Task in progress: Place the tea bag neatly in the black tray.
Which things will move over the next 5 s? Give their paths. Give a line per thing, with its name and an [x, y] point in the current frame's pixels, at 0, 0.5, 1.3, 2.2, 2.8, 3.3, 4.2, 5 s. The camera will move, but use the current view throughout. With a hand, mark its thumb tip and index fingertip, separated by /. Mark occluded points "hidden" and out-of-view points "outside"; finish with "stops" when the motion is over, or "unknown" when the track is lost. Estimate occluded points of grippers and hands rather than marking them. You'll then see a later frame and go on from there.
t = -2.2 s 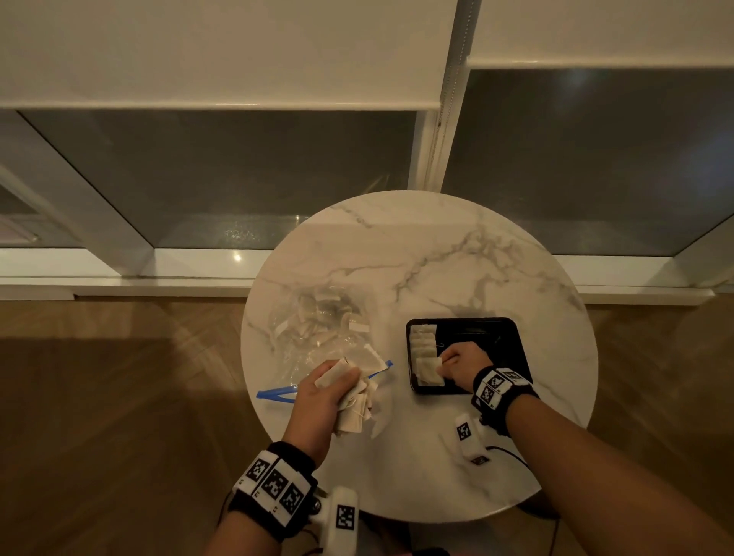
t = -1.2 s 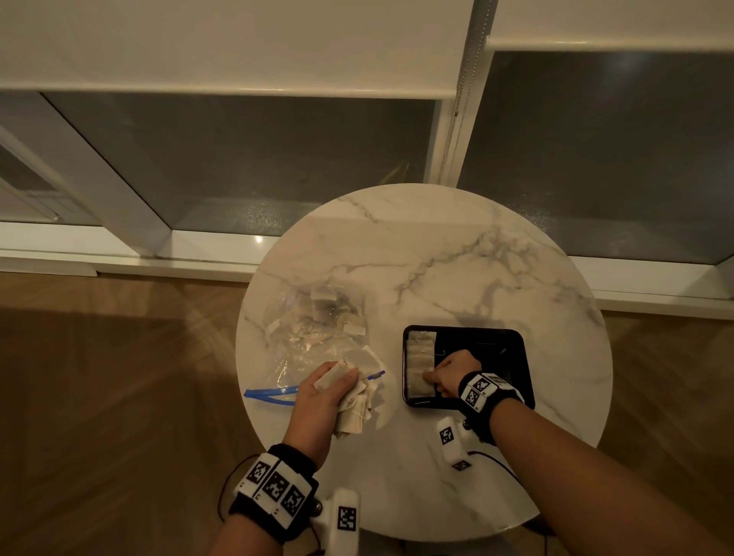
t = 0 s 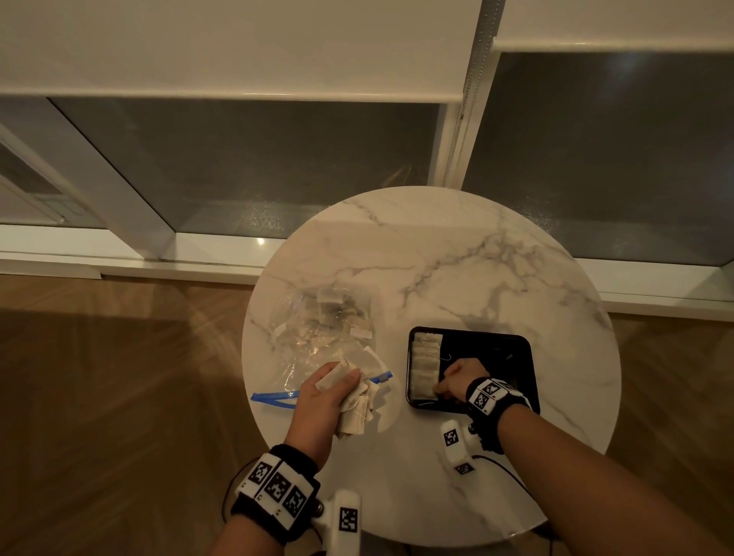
bunch of white tea bags: [354, 399] [354, 398] [357, 394] [363, 387] [355, 385] [309, 390] [320, 397] [324, 403]
white tea bag: hidden hidden hidden [393, 353] [410, 351] [451, 379] [426, 388] [425, 391]
left hand: [357, 373]/[358, 384] [358, 373]/[357, 383] [362, 369]/[362, 377] [372, 361]/[375, 367] [369, 363]/[371, 367] [321, 360]/[329, 360] [324, 366]/[333, 366] [326, 374]/[332, 377]
right hand: [432, 397]/[443, 381] [419, 388]/[447, 362] [425, 387]/[443, 369] [408, 363]/[408, 339] [402, 358]/[402, 343] [450, 378]/[448, 366] [431, 391]/[436, 382] [436, 390]/[441, 380]

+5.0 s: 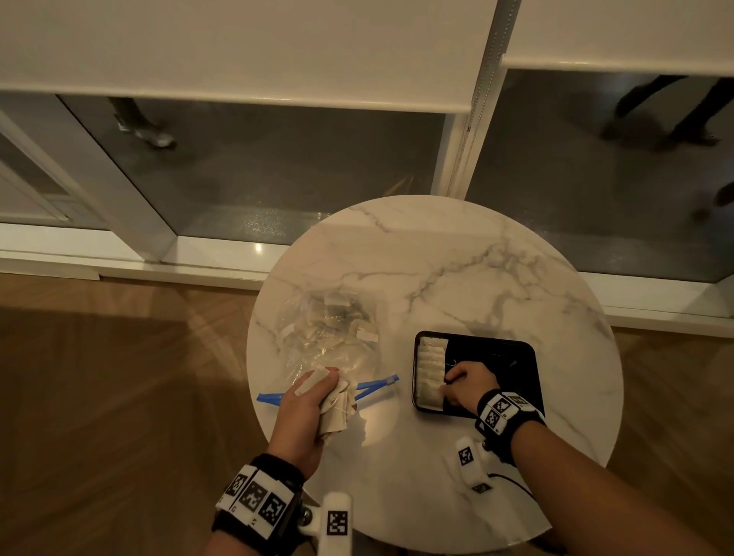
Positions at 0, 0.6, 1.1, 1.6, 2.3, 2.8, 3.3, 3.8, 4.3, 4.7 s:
bunch of white tea bags: [335, 402] [380, 392] [414, 416] [415, 404] [408, 416] [413, 412] stops
white tea bag: hidden hidden hidden [432, 362] [442, 392] [432, 396] stops
left hand: [337, 374]/[343, 376] [370, 375]/[382, 357] [424, 392]/[424, 370] [424, 383]/[421, 373] [415, 399]/[410, 395] [418, 398]/[416, 400] [416, 396]/[413, 398] [414, 396]/[413, 396] stops
right hand: [442, 395]/[447, 385] [411, 371]/[412, 382] [405, 375]/[403, 361] [441, 353]/[444, 353] [451, 395]/[453, 384] [434, 398]/[435, 391] [446, 378]/[446, 384] [441, 387]/[444, 388] [435, 384]/[445, 383] [440, 396]/[447, 386]

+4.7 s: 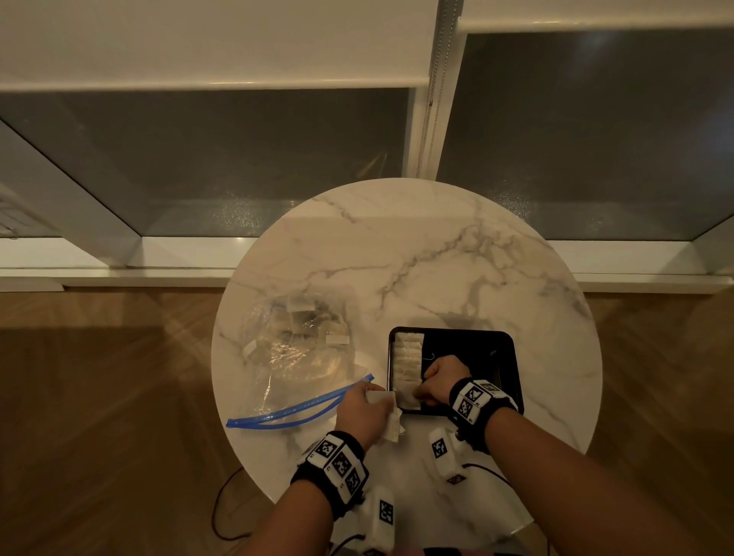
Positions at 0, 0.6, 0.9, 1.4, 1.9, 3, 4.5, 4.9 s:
right hand: [416, 398]/[423, 387] [419, 377]/[419, 382] [421, 377]/[419, 381] [419, 383]/[419, 383] [401, 397]/[420, 389] [421, 376]/[423, 380] [411, 376]/[419, 373] [408, 381]/[420, 370]

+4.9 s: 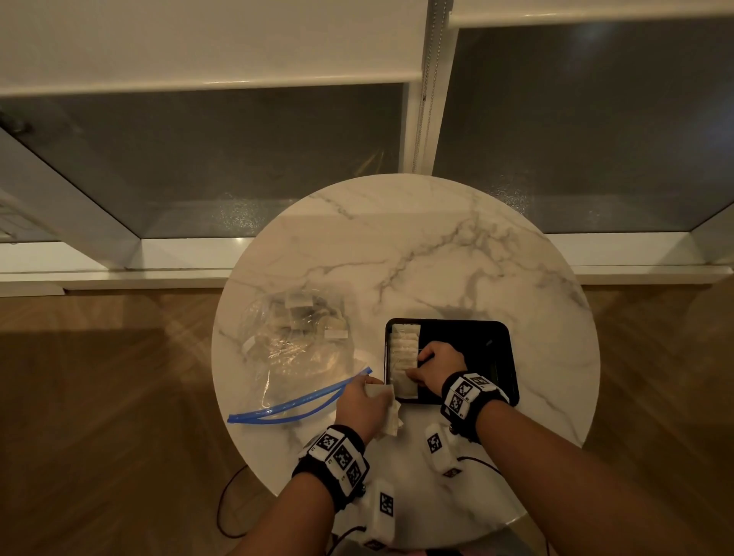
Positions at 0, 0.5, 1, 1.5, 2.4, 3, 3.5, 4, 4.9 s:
bunch of white tea bags: [389, 409] [388, 391] [406, 371] [402, 371] [366, 366] [371, 377] [379, 382] [385, 379] [382, 377]
white tea bag: hidden hidden hidden [412, 341] [454, 350] [434, 347] [439, 348] [435, 340] [431, 338]
left hand: [387, 392]/[385, 390] [390, 371]/[386, 369] [394, 338]/[417, 344] [408, 360]/[405, 345] [365, 355]/[361, 342] [371, 366]/[366, 355] [376, 372]/[372, 362] [384, 370]/[378, 359] [381, 367]/[375, 355]
right hand: [406, 374]/[419, 364] [420, 355]/[422, 357] [422, 351]/[423, 345] [421, 337]/[424, 335] [462, 336]/[449, 332] [446, 350]/[444, 344] [439, 350]/[450, 352] [445, 348]/[447, 346] [444, 341]/[443, 339]

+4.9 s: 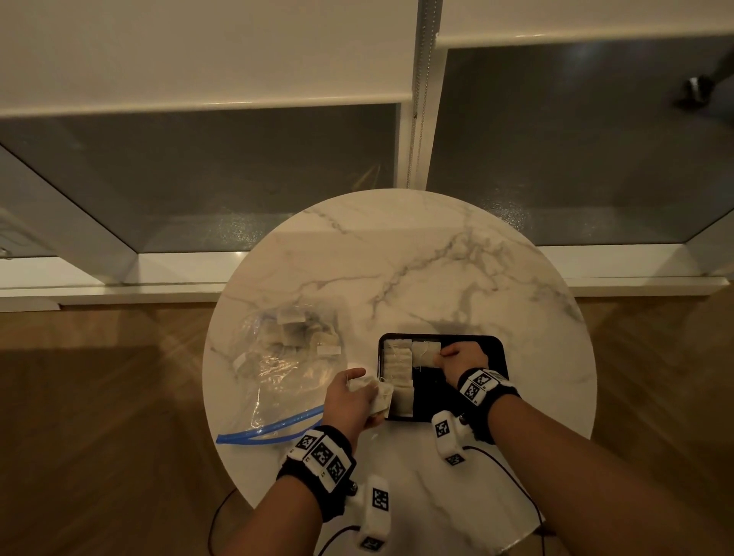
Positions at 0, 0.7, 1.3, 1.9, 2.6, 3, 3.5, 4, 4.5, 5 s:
bunch of white tea bags: [375, 394] [372, 378] [371, 380] [371, 398] [374, 393] [374, 390] [373, 388] [372, 386] [381, 376] [376, 371]
white tea bag: hidden [394, 369] [401, 370] [440, 375] [428, 366] [427, 367] [425, 359] [426, 358] [425, 357] [423, 350]
left hand: [374, 384]/[368, 371] [372, 362]/[376, 354] [374, 365]/[375, 357] [372, 387]/[374, 380] [375, 385]/[375, 379] [375, 383]/[374, 377] [375, 381]/[376, 375] [373, 378]/[374, 371] [376, 365]/[384, 357] [379, 365]/[378, 354]
right hand: [438, 356]/[438, 355] [403, 361]/[401, 372] [410, 370]/[412, 369] [445, 377]/[446, 377] [427, 364]/[440, 359] [437, 358]/[438, 356] [435, 354]/[437, 353] [435, 357]/[438, 352] [437, 349]/[436, 349] [391, 383]/[400, 382]

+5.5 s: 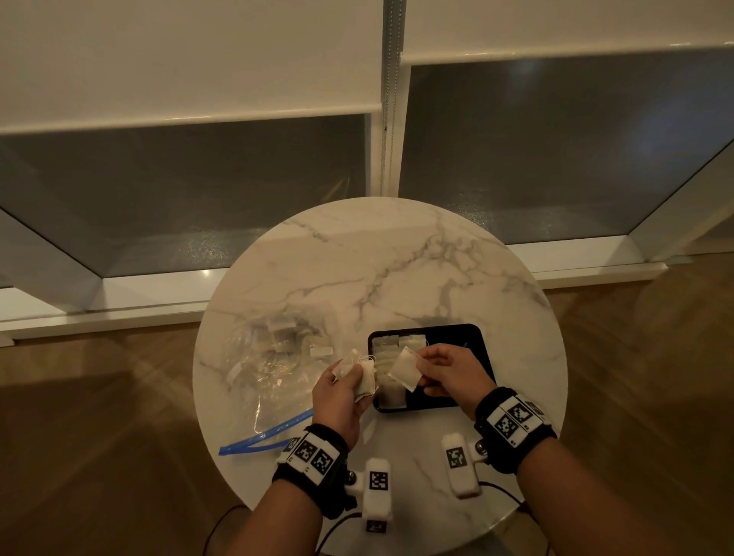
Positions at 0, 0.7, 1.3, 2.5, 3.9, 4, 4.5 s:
bunch of white tea bags: [359, 377] [350, 382] [352, 376] [375, 363] [365, 366] [363, 366] [356, 369]
white tea bag: [406, 368] [414, 361] [412, 357] [412, 350] stops
white tea bag: hidden hidden hidden [391, 368] [399, 358] [405, 354] [430, 353]
left hand: [359, 370]/[356, 358] [349, 374]/[348, 366] [352, 368]/[350, 360] [378, 358]/[375, 352] [358, 353]/[367, 356] [358, 353]/[366, 358] [357, 359]/[357, 370]
right hand: [417, 364]/[415, 358] [418, 356]/[418, 353] [418, 352]/[419, 346] [400, 370]/[403, 367] [409, 357]/[410, 353] [414, 355]/[415, 351] [442, 354]/[441, 350]

